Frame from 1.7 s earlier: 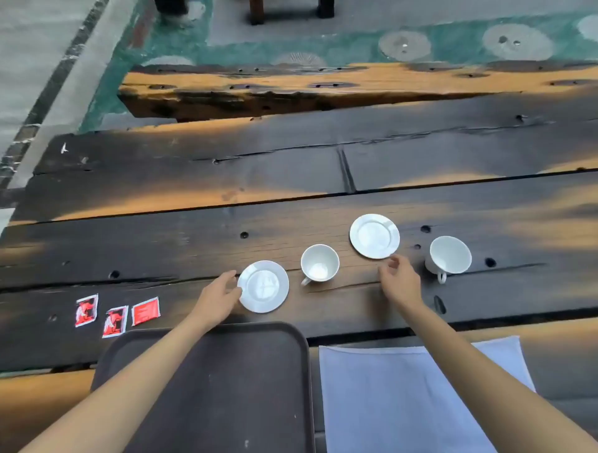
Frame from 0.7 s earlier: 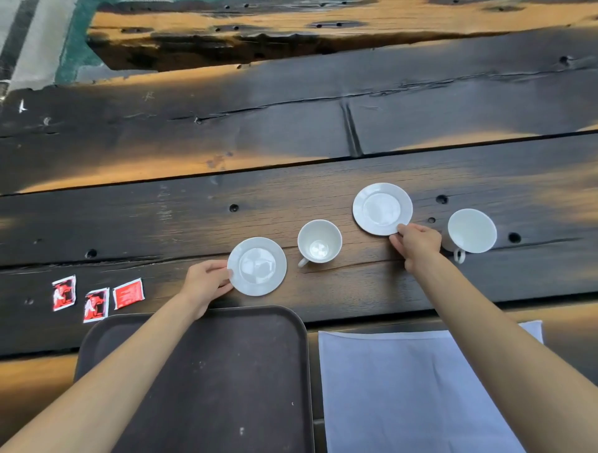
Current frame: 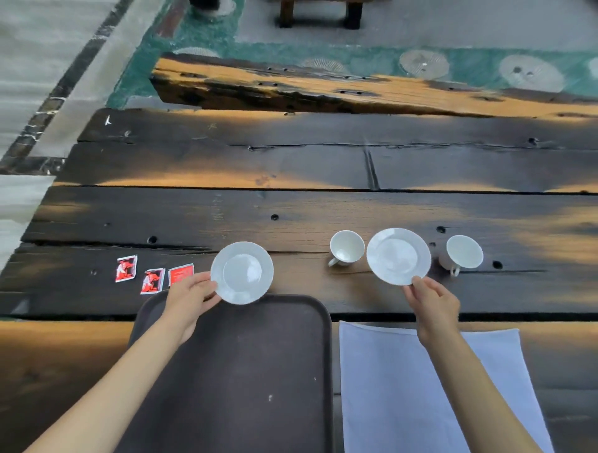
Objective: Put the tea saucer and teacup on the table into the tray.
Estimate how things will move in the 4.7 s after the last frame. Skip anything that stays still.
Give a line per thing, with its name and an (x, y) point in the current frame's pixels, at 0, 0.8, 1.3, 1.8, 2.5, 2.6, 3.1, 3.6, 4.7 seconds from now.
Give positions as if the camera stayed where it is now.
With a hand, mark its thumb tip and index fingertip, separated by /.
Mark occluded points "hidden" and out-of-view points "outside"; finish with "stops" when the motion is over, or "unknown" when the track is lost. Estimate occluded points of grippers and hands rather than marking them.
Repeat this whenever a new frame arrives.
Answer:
white saucer: (242, 273) (175, 349) (175, 343) stops
white saucer: (398, 256) (247, 331) stops
white teacup: (347, 248) (347, 248) (347, 248) (347, 248) (347, 248) (347, 248) (346, 248) (345, 252) (177, 323)
white teacup: (462, 254) (462, 254) (462, 254) (462, 254) (462, 254) (462, 254) (463, 253) (456, 257) (288, 302)
left hand: (213, 287)/(215, 277) (140, 370)/(143, 357) (135, 355)/(147, 351) (137, 368)/(147, 365) (280, 285)/(287, 271) (300, 277)/(304, 266) (332, 262)/(334, 264) (331, 263)/(337, 274) (163, 351)/(178, 358)
right hand: (413, 279)/(415, 280) (265, 349)/(266, 348) (261, 344)/(265, 344) (266, 352)/(269, 345) (438, 307)/(433, 300) (455, 300)/(450, 294) (458, 272)/(454, 272) (452, 274)/(445, 273) (290, 330)/(282, 332)

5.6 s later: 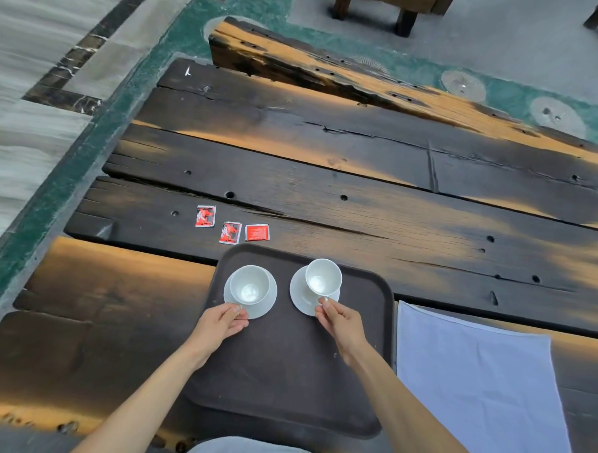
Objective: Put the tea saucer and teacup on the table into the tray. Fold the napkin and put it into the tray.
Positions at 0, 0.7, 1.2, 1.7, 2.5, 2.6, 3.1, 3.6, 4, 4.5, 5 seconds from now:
white cloth napkin: (479, 392) (479, 392) (479, 392) (470, 402) (517, 360) (524, 368) (503, 383) (480, 380) (483, 381) (475, 381) (475, 381)
left hand: (237, 309)/(247, 315) (231, 328)/(234, 310) (368, 348)/(368, 332) (415, 323)/(415, 303) (460, 288)/(460, 285) (477, 303)/(470, 299) (476, 398)/(450, 383) (434, 421)/(434, 412) (453, 408)/(437, 386) (441, 360)/(434, 335) (439, 358)/(425, 328)
right hand: (324, 306)/(319, 301) (363, 326)/(359, 314) (489, 353)/(477, 342) (547, 352)/(535, 330) outside outside outside outside/(578, 442) (577, 435)/(567, 425) (503, 371)/(504, 345) (543, 376)/(547, 353)

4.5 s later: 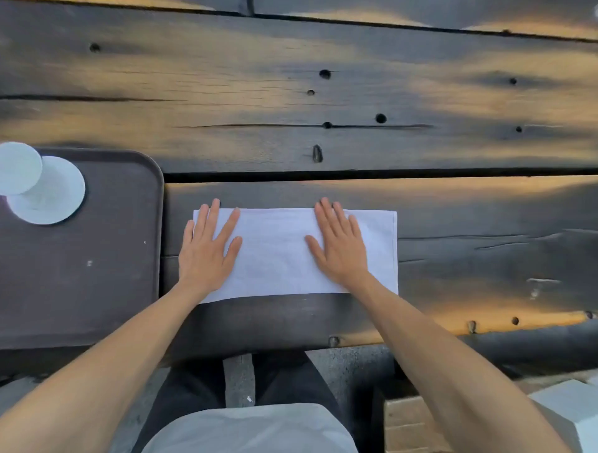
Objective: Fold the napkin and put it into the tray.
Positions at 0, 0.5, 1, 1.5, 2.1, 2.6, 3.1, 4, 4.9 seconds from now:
white cloth napkin: (292, 252) (292, 252) (292, 252) (296, 251) (285, 264) (295, 245) (282, 34) (253, 233) (257, 201)
left hand: (236, 239)/(233, 213) (235, 239)/(222, 208) (249, 238)/(244, 207) (310, 253)/(313, 237) (359, 250)/(403, 244) (328, 165)/(329, 161) outside (196, 302)/(207, 297) (213, 157)/(214, 160)
right hand: (314, 237)/(322, 207) (365, 231)/(375, 205) (390, 255)/(410, 249) (380, 284)/(387, 292) (371, 272)/(374, 270) (413, 241)/(412, 236) outside (323, 308)/(312, 303) (300, 155)/(301, 153)

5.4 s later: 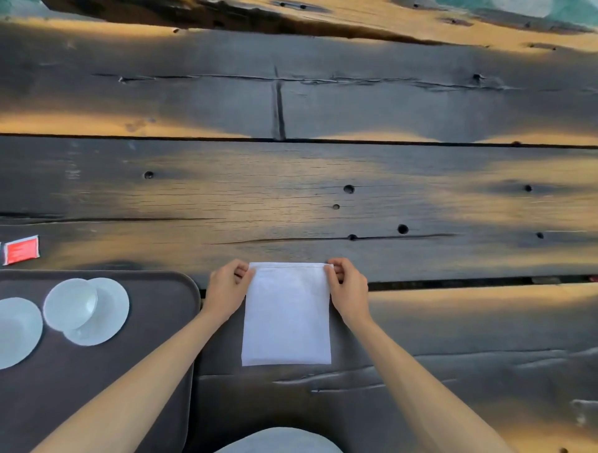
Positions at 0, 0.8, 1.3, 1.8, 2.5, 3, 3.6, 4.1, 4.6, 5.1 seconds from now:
white cloth napkin: (288, 314) (289, 311) (289, 311) (287, 311) (283, 317) (278, 362) (277, 341) stops
left hand: (252, 270)/(250, 273) (269, 338)/(263, 312) (260, 345)/(252, 315) (274, 371)/(276, 349) (258, 363)/(263, 351) (255, 390)/(258, 391) (240, 331)/(242, 330) (252, 334)/(252, 314) (265, 339)/(254, 306) (269, 340)/(256, 305)
right hand: (330, 267)/(329, 265) (283, 330)/(289, 298) (312, 340)/(317, 311) (331, 365)/(324, 345) (328, 367)/(322, 351) (326, 390)/(322, 380) (315, 320)/(318, 310) (295, 335)/(293, 309) (285, 334)/(294, 301) (282, 336)/(296, 299)

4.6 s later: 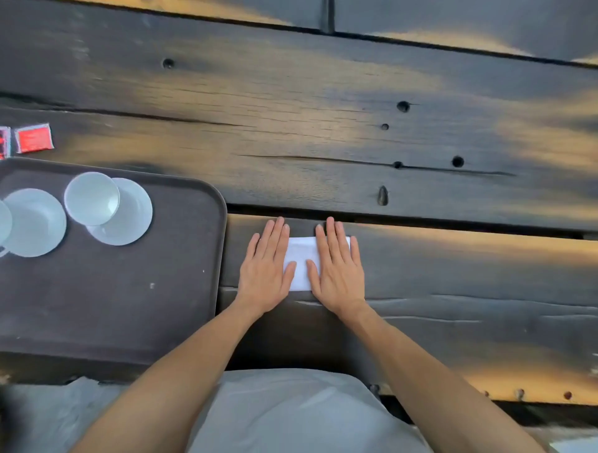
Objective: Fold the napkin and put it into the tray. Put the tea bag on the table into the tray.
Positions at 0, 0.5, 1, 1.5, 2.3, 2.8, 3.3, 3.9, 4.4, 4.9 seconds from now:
white cloth napkin: (301, 263) (301, 263) (307, 264) (308, 288) (244, 329) (66, 354) (21, 311) (31, 310) stops
left hand: (291, 261)/(281, 227) (294, 263)/(283, 227) (292, 263)/(289, 238) (290, 275)/(290, 271) (194, 314)/(194, 295) outside outside outside outside outside
right hand: (312, 258)/(324, 227) (308, 261)/(326, 225) (322, 261)/(335, 233) (334, 286)/(350, 270) (298, 308)/(296, 294) (118, 320)/(116, 315) (69, 295)/(65, 292) (55, 284)/(63, 273) outside outside

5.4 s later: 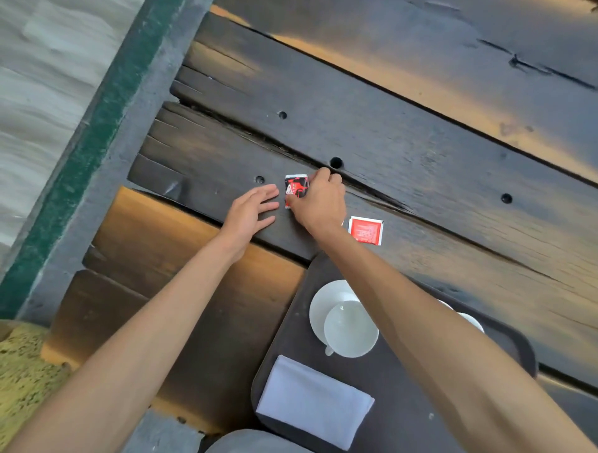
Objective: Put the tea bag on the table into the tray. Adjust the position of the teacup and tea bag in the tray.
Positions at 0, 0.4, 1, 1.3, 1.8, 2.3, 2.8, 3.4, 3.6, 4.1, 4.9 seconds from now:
red tea bag packet: (296, 190) (285, 198) (270, 226) (278, 228) (290, 235) (292, 239) (288, 239) (301, 279) (307, 323) (386, 435) outside
red tea bag packet: (331, 223) (331, 223) (326, 223) (313, 225) (294, 234) (296, 238) (292, 238) (311, 282) (318, 327) (400, 442) outside
red tea bag packet: (365, 231) (365, 231) (365, 231) (365, 231) (365, 231) (361, 227) (375, 227) (327, 298) (336, 332) outside outside
left hand: (264, 192)/(277, 188) (279, 201)/(286, 196) (264, 226)/(265, 220) (272, 226)/(274, 220) (285, 238)/(287, 227) (287, 242)/(289, 232) (283, 242)/(285, 232) (297, 280)/(301, 262) (307, 330)/(312, 304) (398, 450)/(395, 418) (416, 417)/(406, 388)
right hand: (288, 196)/(314, 182) (280, 210)/(293, 198) (324, 231)/(336, 213) (319, 225)/(327, 210) (348, 229)/(352, 219) (363, 241)/(366, 218) (388, 226)/(382, 218) (326, 290)/(331, 250) (329, 316)/(338, 276) (420, 436)/(419, 423) (461, 436)/(457, 417)

